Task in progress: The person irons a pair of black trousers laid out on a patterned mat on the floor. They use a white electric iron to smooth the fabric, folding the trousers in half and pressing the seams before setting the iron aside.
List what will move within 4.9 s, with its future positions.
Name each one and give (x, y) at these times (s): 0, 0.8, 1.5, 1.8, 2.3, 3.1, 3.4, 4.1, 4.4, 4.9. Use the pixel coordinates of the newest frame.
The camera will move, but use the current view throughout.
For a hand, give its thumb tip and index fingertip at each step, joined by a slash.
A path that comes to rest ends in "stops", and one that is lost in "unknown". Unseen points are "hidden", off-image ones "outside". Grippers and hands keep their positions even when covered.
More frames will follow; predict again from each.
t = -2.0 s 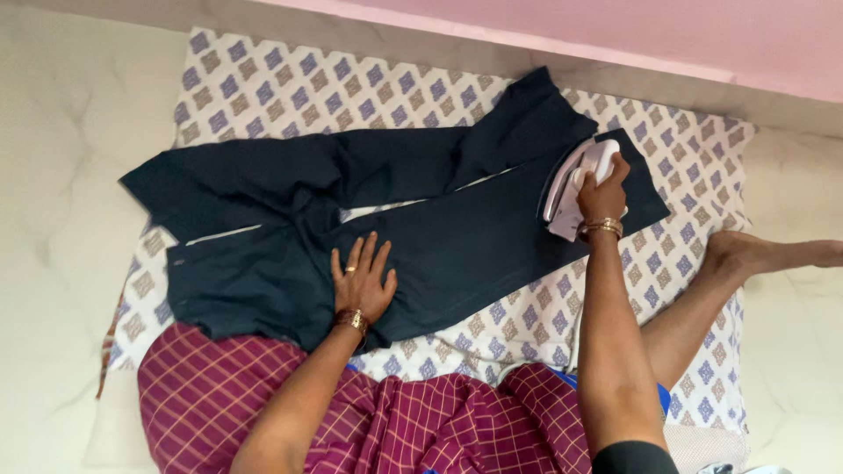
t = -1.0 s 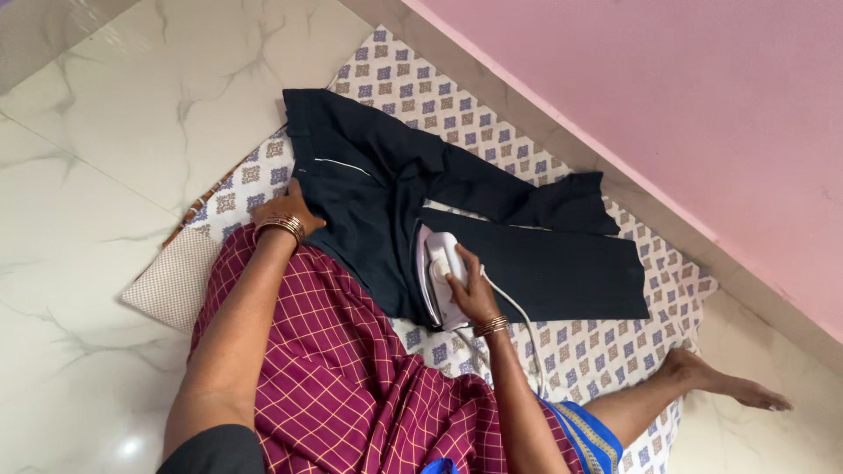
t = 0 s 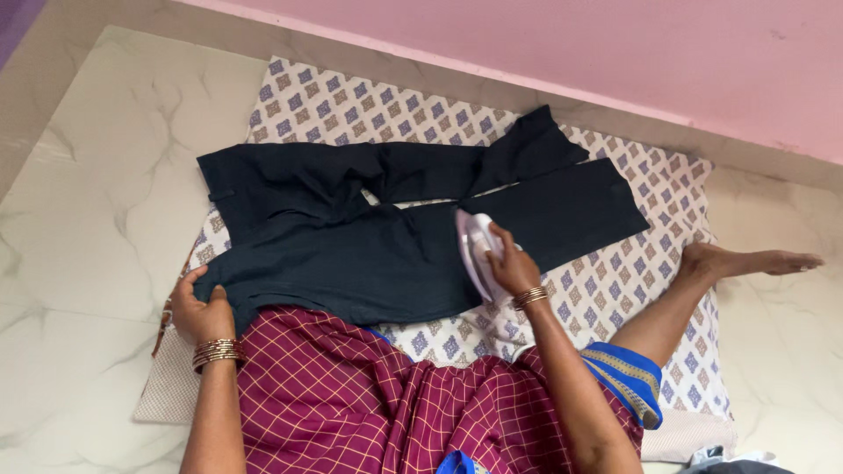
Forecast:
black trousers: (389, 237) (415, 240) (434, 228) (461, 219) (441, 219) (426, 225) (426, 230) (438, 217) (416, 205) (420, 215)
white electric iron: (481, 257) (588, 253) (636, 293) (663, 311) (623, 273) (496, 261) (531, 230) (427, 276) (382, 260) (365, 281)
left hand: (220, 291)/(203, 275) (455, 301)/(454, 277) (531, 267)/(534, 264) (613, 248)/(615, 250) (467, 309)/(470, 276) (410, 329)/(412, 320) (409, 333)/(412, 320) (396, 331)/(375, 312) (373, 340)/(369, 313) (365, 329)/(366, 319)
right hand: (488, 253)/(495, 224) (597, 241)/(617, 225) (647, 295)/(673, 287) (676, 323)/(710, 329) (623, 294)/(658, 279) (505, 258)/(518, 229) (538, 215)/(558, 192) (435, 275)/(429, 243) (391, 260)/(383, 227) (370, 286)/(359, 252)

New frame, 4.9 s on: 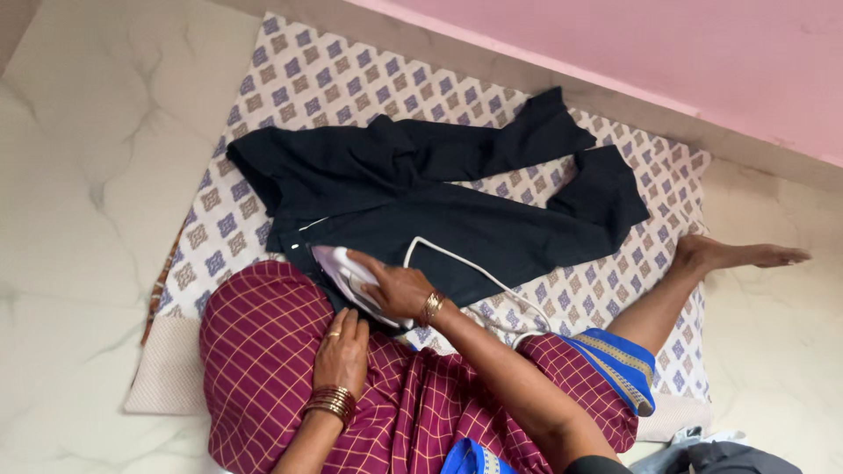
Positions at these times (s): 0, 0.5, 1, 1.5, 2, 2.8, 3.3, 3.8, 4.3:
black trousers: (421, 211) (431, 209) (437, 211) (425, 223) (409, 234) (391, 213) (431, 222) (431, 218) (426, 212)
white electric iron: (358, 283) (507, 262) (534, 252) (528, 261) (520, 269) (561, 275) (562, 289) (571, 284) (572, 272)
left hand: (357, 336)/(359, 323) (376, 332)/(365, 327) (422, 315)/(426, 304) (417, 281)/(415, 272) (290, 196)/(222, 202) (151, 152)/(131, 166) (400, 269)/(390, 249) (422, 340)/(412, 335) (450, 324)/(469, 295)
right hand: (364, 289)/(353, 250) (506, 260)/(519, 226) (530, 241)/(552, 218) (527, 249)/(547, 224) (516, 255)/(538, 230) (559, 269)/(590, 253) (556, 277)/(587, 260) (568, 270)/(600, 256) (565, 257)/(597, 238)

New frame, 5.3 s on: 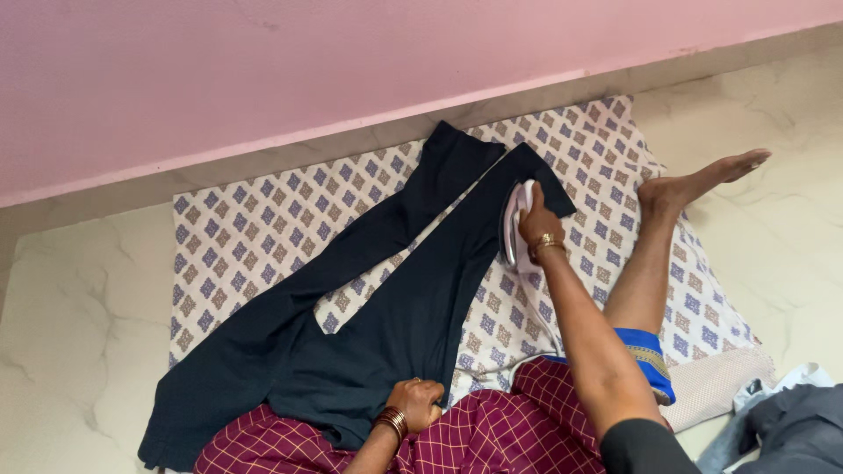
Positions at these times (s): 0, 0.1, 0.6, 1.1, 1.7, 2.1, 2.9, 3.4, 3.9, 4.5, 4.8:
black trousers: (382, 316) (381, 320) (370, 333) (366, 338) (352, 379) (349, 373) (407, 366) (419, 415) (434, 426) (450, 403) (373, 422)
white electric iron: (519, 226) (514, 252) (571, 274) (573, 284) (587, 315) stops
left hand: (436, 406)/(436, 398) (433, 405)/(434, 397) (435, 399)/(438, 394) (435, 402)/(437, 396) outside/(459, 471) (203, 362)/(150, 389) outside outside outside (131, 470)/(107, 464) outside
right hand: (522, 210)/(540, 181) (518, 237)/(535, 206) (568, 286)/(588, 273) (558, 293)/(573, 280) (501, 324)/(501, 315) (447, 334)/(447, 327) (468, 284)/(467, 282) (432, 280)/(443, 269) (470, 276)/(470, 270) (837, 196)/outside (788, 157)/(828, 158)

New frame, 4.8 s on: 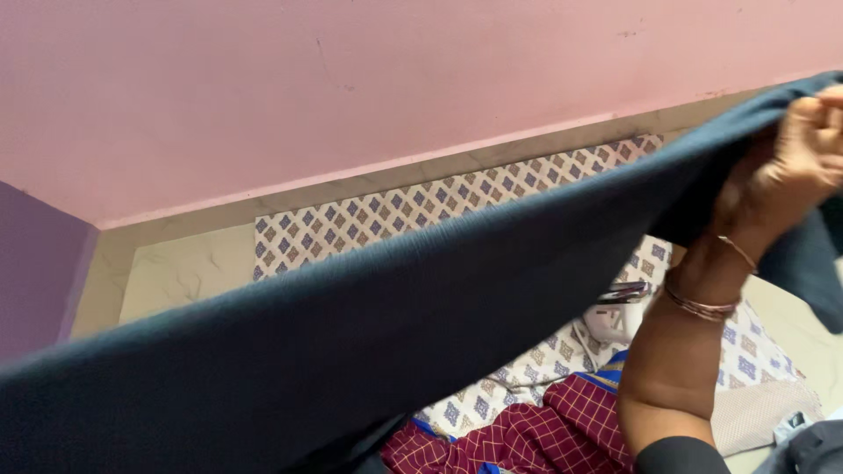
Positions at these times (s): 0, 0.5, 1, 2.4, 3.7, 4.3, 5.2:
black trousers: (402, 329) (379, 274) (378, 283) (382, 292) (396, 289) (391, 297) (390, 280)
white electric iron: (616, 311) (616, 311) (616, 311) (616, 311) (616, 311) (616, 311) (592, 276)
left hand: (110, 312)/(82, 307) (332, 305)/(319, 280) (339, 341)/(337, 321) (382, 345)/(380, 339) (392, 333)/(392, 325) (390, 335)/(389, 328) (400, 339)/(400, 331)
right hand: (773, 113)/(807, 111) (501, 240)/(501, 230) (523, 265)/(525, 261) (517, 261)/(533, 258) (541, 177)/(546, 181) (595, 159)/(615, 155) (622, 294)/(651, 273)

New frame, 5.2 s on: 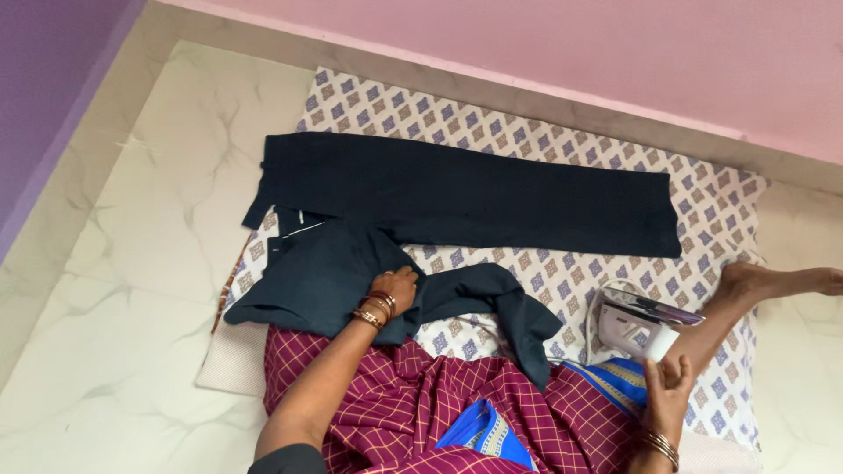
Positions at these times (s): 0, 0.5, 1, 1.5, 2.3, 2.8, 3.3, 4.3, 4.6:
black trousers: (415, 224) (417, 229) (417, 229) (410, 246) (437, 252) (437, 254) (421, 243) (439, 239) (439, 239)
white electric iron: (641, 325) (625, 298) (430, 227) (389, 226) (292, 192) (292, 175) (417, 195) (548, 234) (553, 236)
left hand: (414, 287)/(415, 279) (376, 257)/(374, 234) (364, 254)/(362, 243) (359, 245)/(351, 240) (364, 241)/(355, 238) (361, 241)/(354, 242) (364, 240)/(359, 241) (433, 248)/(429, 222) (431, 246)/(429, 222)
right hand: (654, 354)/(686, 349) (606, 298)/(623, 288) (443, 219)/(449, 202) (421, 232)/(417, 203) (329, 202)/(312, 173) (312, 178)/(313, 147) (432, 199)/(440, 167) (558, 232)/(585, 215) (552, 235)/(576, 214)

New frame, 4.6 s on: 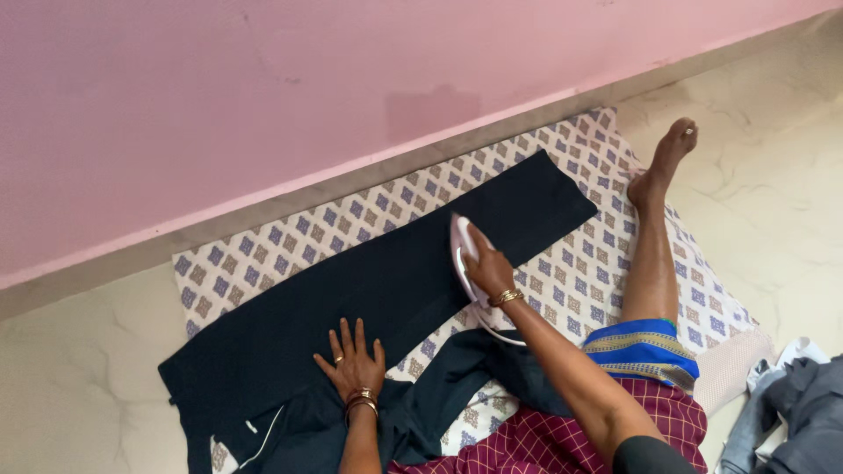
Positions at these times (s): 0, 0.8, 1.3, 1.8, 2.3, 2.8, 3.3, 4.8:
white electric iron: (469, 262) (493, 246) (544, 195) (572, 237) (572, 232) (556, 196) (566, 224) (469, 319)
right hand: (466, 255)/(473, 225) (494, 239)/(506, 211) (545, 183)/(566, 162) (581, 228)/(603, 207) (576, 224)/(595, 203) (561, 186)/(579, 162) (573, 214)/(592, 191) (491, 328)/(477, 297)

